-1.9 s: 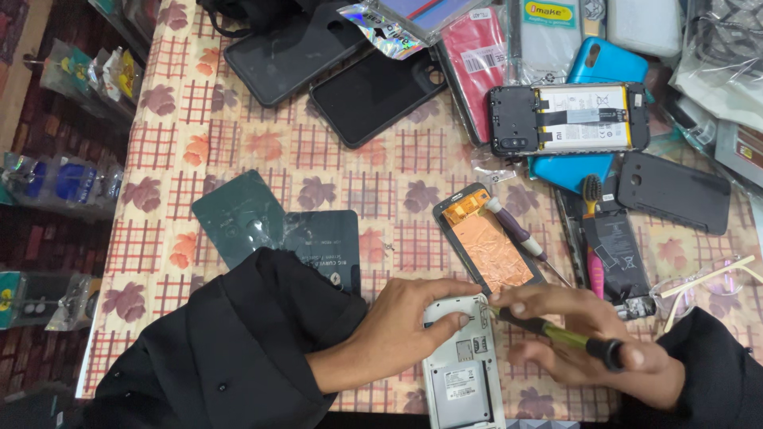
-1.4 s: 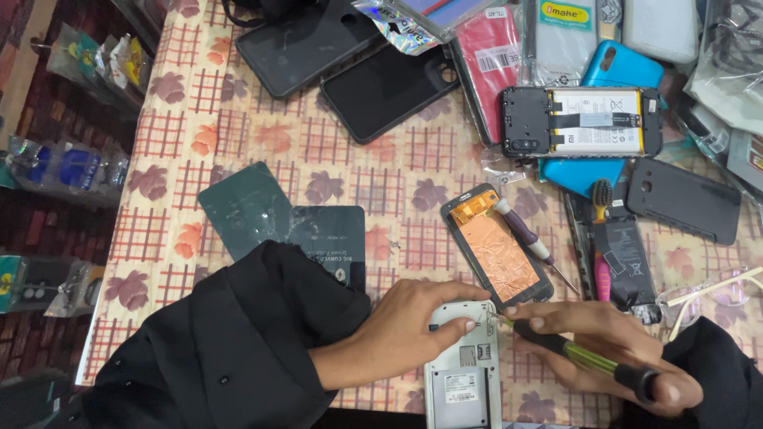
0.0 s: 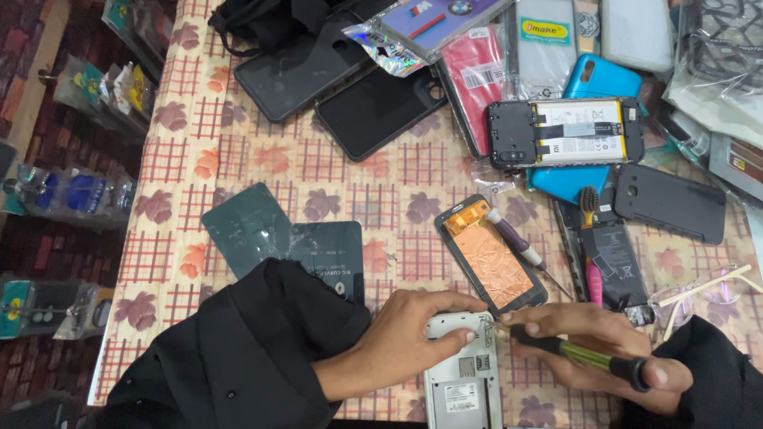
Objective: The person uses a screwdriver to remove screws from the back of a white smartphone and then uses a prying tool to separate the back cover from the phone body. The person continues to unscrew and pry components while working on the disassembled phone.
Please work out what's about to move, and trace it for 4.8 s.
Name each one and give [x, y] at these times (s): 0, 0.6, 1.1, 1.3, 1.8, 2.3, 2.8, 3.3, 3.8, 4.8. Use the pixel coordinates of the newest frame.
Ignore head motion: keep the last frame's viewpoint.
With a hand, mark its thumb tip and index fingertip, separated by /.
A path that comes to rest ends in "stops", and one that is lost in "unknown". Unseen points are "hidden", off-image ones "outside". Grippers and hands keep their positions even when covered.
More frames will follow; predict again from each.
white smartphone body: [463, 381] [463, 385] [456, 389] [461, 386] [467, 379] [467, 387] [469, 384] [489, 346] [474, 339] [479, 349]
green and black screwdriver: [570, 350] [561, 353] [558, 366] [584, 373] [600, 315] [511, 324] [511, 341] [556, 317] [524, 298] [556, 280]
left hand: [465, 335]/[480, 309] [467, 335]/[481, 309] [462, 340]/[477, 312] [468, 339]/[483, 312] [469, 328]/[490, 308] [474, 356]/[474, 314] [470, 361]/[445, 329] [472, 361]/[480, 304] [464, 357]/[461, 313] [469, 357]/[474, 335]
right hand: [649, 365]/[539, 331] [616, 363]/[534, 340] [622, 389]/[529, 348] [610, 392]/[546, 349] [577, 337]/[621, 287] [487, 372]/[486, 290] [481, 367]/[482, 315] [520, 333]/[540, 283] [482, 357]/[511, 273] [536, 295]/[539, 241]

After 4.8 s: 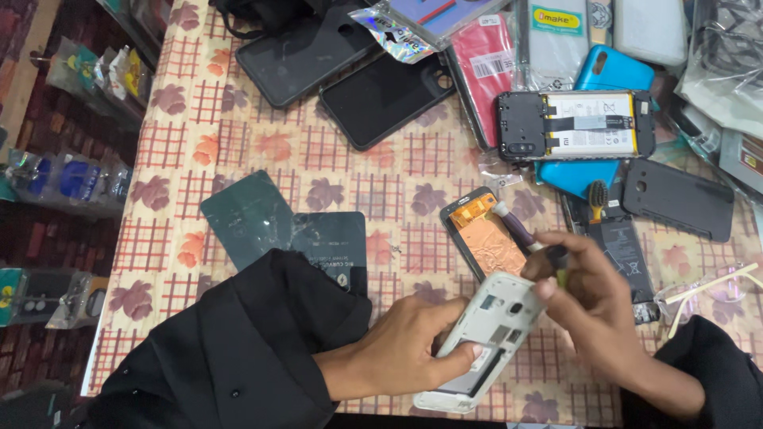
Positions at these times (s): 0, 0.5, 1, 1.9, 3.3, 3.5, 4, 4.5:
white smartphone body: [482, 342] [467, 335] [447, 352] [449, 365] stops
green and black screwdriver: [559, 274] [583, 312] [532, 321] [593, 349] [586, 360] [585, 371] stops
left hand: [472, 350]/[477, 328] [467, 330]/[470, 306] [464, 320]/[474, 273] [463, 329]/[472, 298] [469, 331]/[477, 301] [464, 333]/[474, 304] [465, 334]/[473, 305] [459, 338]/[468, 309]
right hand: [539, 289]/[542, 235] [587, 317]/[650, 294] [505, 345]/[553, 307] [678, 373]/[583, 343] [589, 396]/[569, 344] [596, 393]/[572, 356] [593, 396]/[572, 360] [560, 387]/[551, 345]

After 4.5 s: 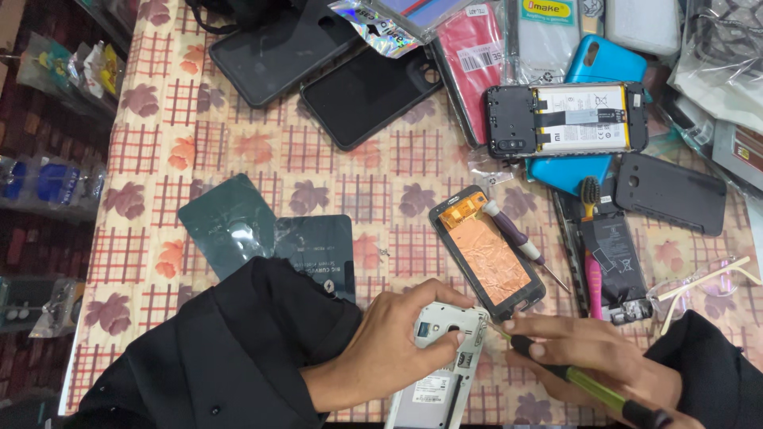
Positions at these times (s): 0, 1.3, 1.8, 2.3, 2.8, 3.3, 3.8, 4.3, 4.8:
left hand: [450, 339]/[459, 309] [456, 336]/[464, 305] [456, 337]/[467, 305] [456, 333]/[464, 301] [453, 336]/[464, 304] [456, 333]/[467, 301] [456, 335]/[465, 303] [457, 336]/[466, 304] [469, 331]/[480, 284]
right hand: [553, 386]/[544, 344] [635, 408]/[540, 371] [641, 388]/[546, 374] [624, 398]/[552, 364] [563, 392]/[553, 363] [642, 407]/[535, 364] [654, 385]/[544, 355] [581, 389]/[545, 361] [642, 393]/[557, 359]

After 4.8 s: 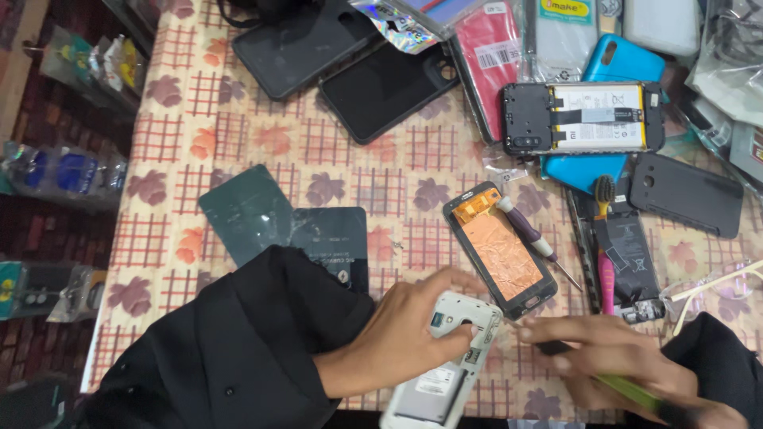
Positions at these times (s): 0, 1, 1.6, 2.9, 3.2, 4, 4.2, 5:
white smartphone body: [444, 363] [320, 219] [280, 248] [444, 358] stops
green and black screwdriver: [593, 374] outside outside [632, 353] [622, 353] [587, 368] [588, 362] [590, 372]
left hand: [479, 324]/[491, 277] [393, 271]/[390, 239] [364, 256]/[367, 226] [485, 312]/[484, 288] [489, 317]/[483, 294] [483, 314]/[478, 293] stops
right hand: [654, 391]/[567, 356] [556, 383]/[557, 369] [700, 427]/[564, 351] [713, 355]/[565, 319] [696, 370]/[560, 332] [646, 407]/[562, 347] [654, 402]/[571, 346] [661, 414]/[569, 356]

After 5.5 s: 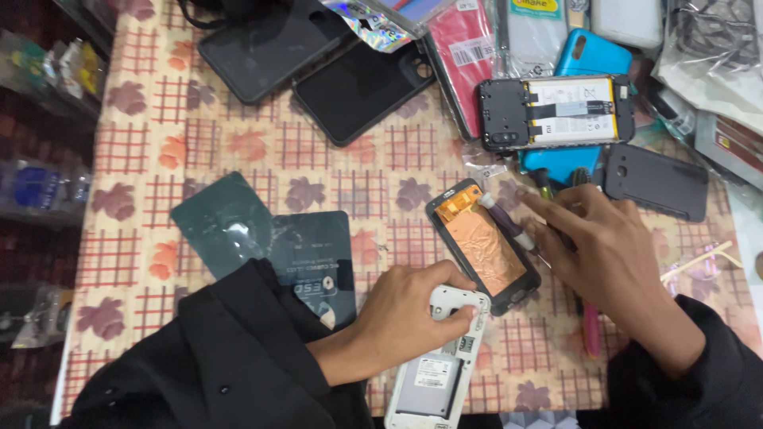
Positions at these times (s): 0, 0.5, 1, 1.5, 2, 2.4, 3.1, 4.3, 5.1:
green and black screwdriver: [553, 211] [540, 227] stops
purple and white screwdriver: [511, 228] [522, 214] [524, 212] [539, 222] [574, 331] [567, 339] [572, 341] [567, 356] [565, 334]
right hand: [535, 233]/[530, 199] [526, 240]/[522, 203] [530, 237]/[528, 191] [540, 240]/[568, 184] [547, 334]/[647, 335] [536, 351]/[638, 352] [650, 366]/[535, 330] [646, 381]/[546, 337] [644, 359]/[558, 323]

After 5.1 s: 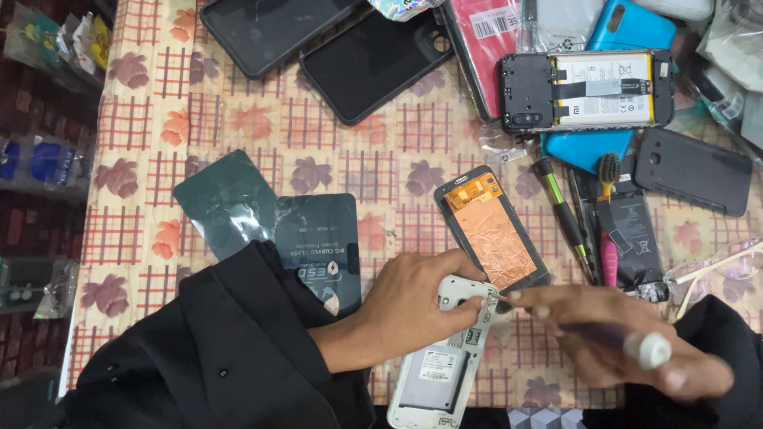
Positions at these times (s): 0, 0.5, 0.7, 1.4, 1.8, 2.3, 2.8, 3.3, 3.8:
white smartphone body: [444, 350] [447, 352] [447, 352] [445, 352] [446, 352] [446, 354] [340, 213] [303, 195] [291, 190]
purple and white screwdriver: [584, 329] [605, 325] [604, 327] [586, 345] [594, 329] [596, 360] [505, 277] stops
left hand: [477, 304]/[476, 281] [483, 307]/[480, 286] [482, 307]/[480, 286] [480, 308]/[477, 285] [483, 307]/[480, 286] [483, 310]/[478, 288] [360, 238]/[358, 201] [381, 239]/[367, 253] [377, 230]/[368, 241]
right hand: [675, 363]/[578, 318] [707, 357]/[556, 309] [694, 358]/[561, 312] [639, 394]/[557, 319] [670, 369]/[555, 317] [571, 361]/[563, 314] [539, 305]/[454, 282] [528, 301]/[451, 281] [530, 301]/[454, 280]

